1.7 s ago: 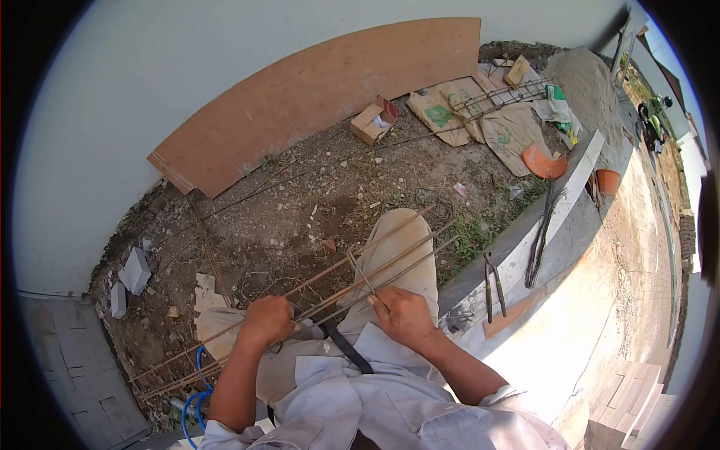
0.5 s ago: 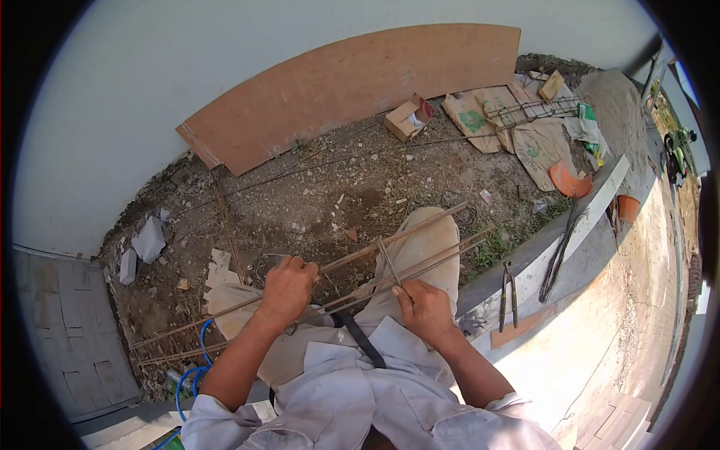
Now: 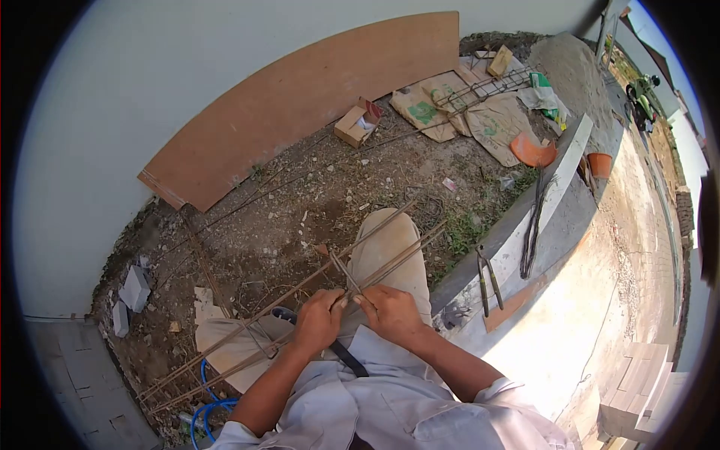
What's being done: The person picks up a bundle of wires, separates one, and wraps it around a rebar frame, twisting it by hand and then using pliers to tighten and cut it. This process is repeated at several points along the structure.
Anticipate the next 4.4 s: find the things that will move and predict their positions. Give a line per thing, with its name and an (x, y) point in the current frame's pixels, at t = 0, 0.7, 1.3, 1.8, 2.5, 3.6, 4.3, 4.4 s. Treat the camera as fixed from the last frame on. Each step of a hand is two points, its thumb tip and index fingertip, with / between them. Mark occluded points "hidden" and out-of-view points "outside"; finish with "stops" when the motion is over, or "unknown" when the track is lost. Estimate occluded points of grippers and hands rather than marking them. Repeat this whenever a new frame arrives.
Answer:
thin tie wire strand: (341, 295) (354, 291) (363, 286) (368, 279) (371, 281) (370, 311) (372, 301) (371, 301)
left hand: (342, 304)/(341, 294) (351, 298)/(349, 295) (353, 295)/(352, 291) (354, 299)/(353, 294) (362, 289)/(356, 295) (356, 279)/(342, 271) (358, 284)/(347, 289) (359, 283)/(348, 289)
right hand: (359, 300)/(366, 300) (359, 300)/(365, 300) (366, 297)/(368, 298) (365, 294)/(369, 297) (376, 291)/(374, 290) (393, 326)/(393, 319) (394, 317)/(388, 302) (393, 316)/(387, 301)

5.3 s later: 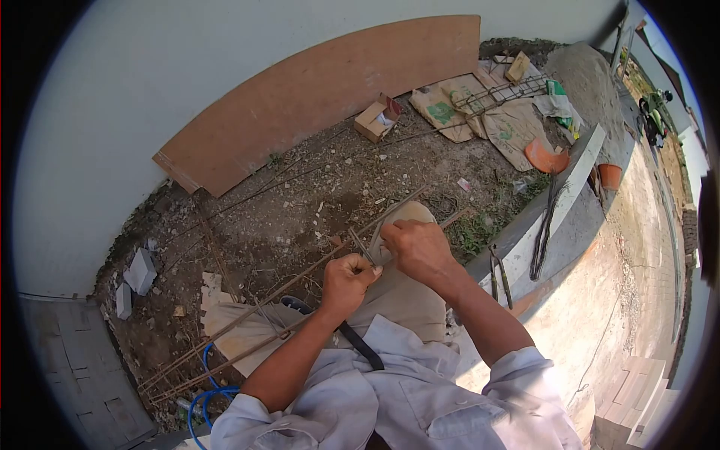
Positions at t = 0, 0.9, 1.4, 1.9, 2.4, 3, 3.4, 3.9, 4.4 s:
thin tie wire strand: (380, 252) (393, 278) (391, 301) (385, 282) (391, 285) (390, 299) (395, 289) (411, 309) (421, 295)
left hand: (379, 270)/(371, 278) (388, 279)/(377, 280) (380, 281)/(375, 278) (368, 288)/(375, 277) (370, 287)/(379, 278) (394, 279)/(384, 280) (389, 277)/(383, 281) (394, 277)/(388, 277) (390, 272)/(384, 278)
right hand: (391, 246)/(392, 240) (401, 287)/(399, 275) (401, 320)/(405, 317) (383, 287)/(391, 278) (393, 291)/(400, 288) (394, 316)/(396, 311) (401, 295)/(401, 293) (436, 343)/(425, 323) (483, 323)/(476, 309)

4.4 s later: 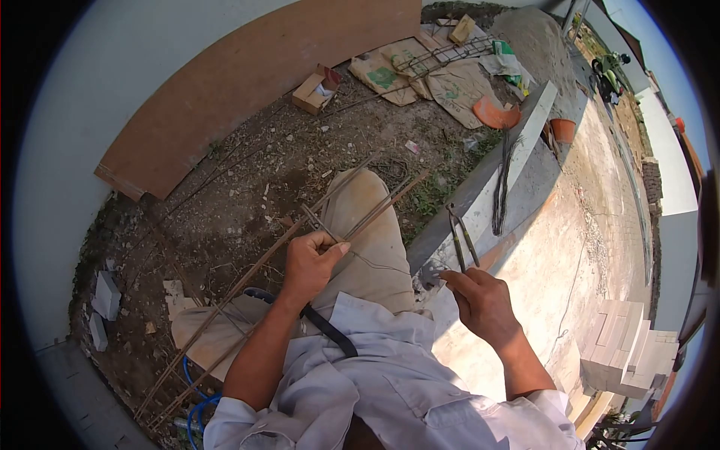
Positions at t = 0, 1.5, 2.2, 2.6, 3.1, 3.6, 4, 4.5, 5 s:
long-handled steel pliers: (461, 236) (438, 243) (388, 262) (382, 270) (381, 287) (399, 291) (395, 291) (397, 286) (388, 297)
thin tie wire strand: (382, 267) (390, 290) (383, 289) (384, 296) (405, 315) (423, 331) (437, 342) (488, 315) (443, 353)
left hand: (345, 247)/(340, 254) (337, 235)/(335, 255) (341, 231)/(337, 252) (340, 228)/(339, 250) (334, 236)/(327, 229) (395, 283)/(393, 276) (397, 282)/(403, 266) (395, 280)/(394, 274) (387, 285)/(386, 277)
right hand: (454, 288)/(445, 274) (439, 266)/(441, 256) (413, 276)/(396, 243) (399, 289)/(404, 258) (388, 324)/(391, 308) (399, 313)/(408, 299) (393, 315)/(402, 303) (405, 302)/(416, 283) (403, 328)/(396, 323)

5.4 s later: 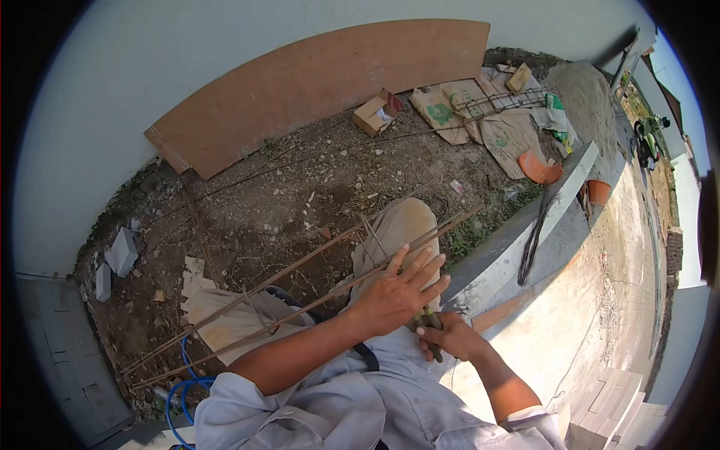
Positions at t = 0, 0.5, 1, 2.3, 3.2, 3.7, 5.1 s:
long-handled steel pliers: (424, 316) (438, 289) (451, 234) (411, 246) (385, 283) (386, 282) (489, 284)
thin tie wire strand: (453, 373) hidden hidden (433, 228) (422, 238) (448, 256) (435, 277)
left hand: (419, 299)/(440, 277) (372, 250)/(353, 242) (391, 249)/(377, 267) (403, 260)/(389, 257) (387, 252)/(391, 264) (387, 250)/(391, 263) (377, 251)/(376, 239)
right hand: (418, 331)/(424, 336) (436, 311)/(438, 312) (443, 256)/(451, 243) (443, 273)/(451, 250) (442, 252)/(439, 253) (420, 265)/(442, 252) (436, 276)/(440, 269)

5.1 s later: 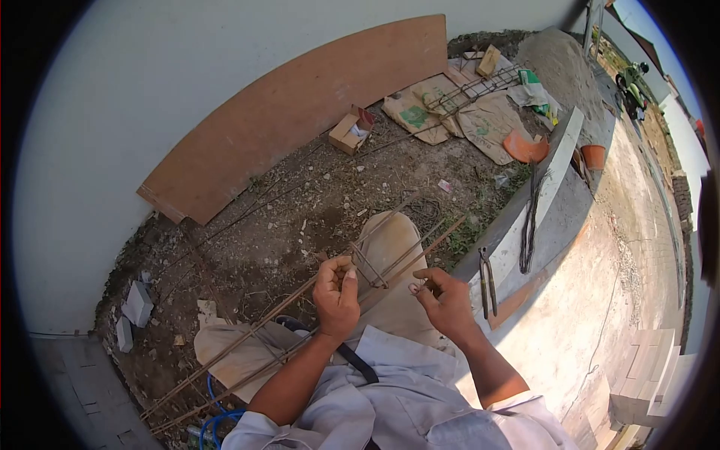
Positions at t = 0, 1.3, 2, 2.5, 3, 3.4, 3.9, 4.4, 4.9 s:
thin tie wire strand: (414, 287) (360, 270) (359, 265) (358, 268) (362, 272) (373, 264) (377, 291) (363, 278) (359, 275)
left hand: (352, 272)/(349, 260) (331, 265)/(333, 255) (338, 258)/(334, 257) (336, 257)/(333, 257) (347, 244)/(338, 255) (343, 246)/(334, 255) (340, 248)/(326, 250) (342, 246)/(328, 241) (344, 246)/(335, 251)
right hand: (414, 286)/(418, 278) (375, 289)/(377, 285) (375, 286)/(377, 284) (374, 287)/(376, 284) (374, 289)/(376, 283) (390, 282)/(393, 278) (376, 298)/(387, 298) (361, 280)/(370, 278) (359, 288)/(364, 286)

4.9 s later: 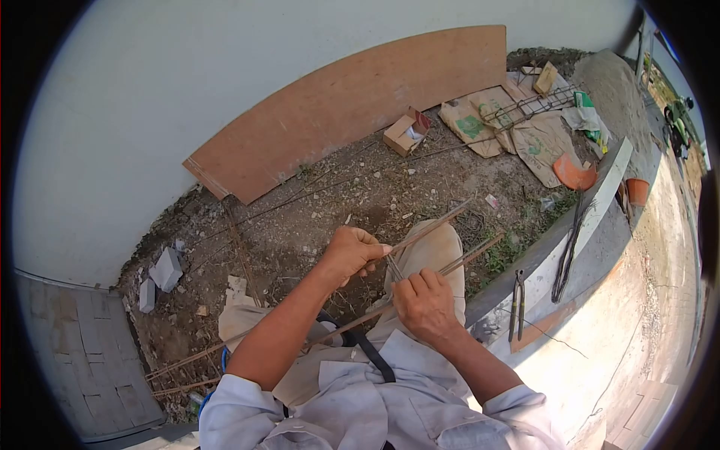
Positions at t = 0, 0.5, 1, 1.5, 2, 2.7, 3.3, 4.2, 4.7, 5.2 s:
thin tie wire strand: (399, 280) (398, 274) (397, 270) (396, 267) stops
left hand: (390, 249)/(380, 253) (385, 242)/(378, 251) (377, 246)/(366, 252) (371, 249)/(360, 243) (373, 240)/(368, 249) (357, 249)/(347, 254) (382, 262)/(371, 265) (380, 263)/(373, 263) (382, 259)/(375, 262) (388, 244)/(378, 257)

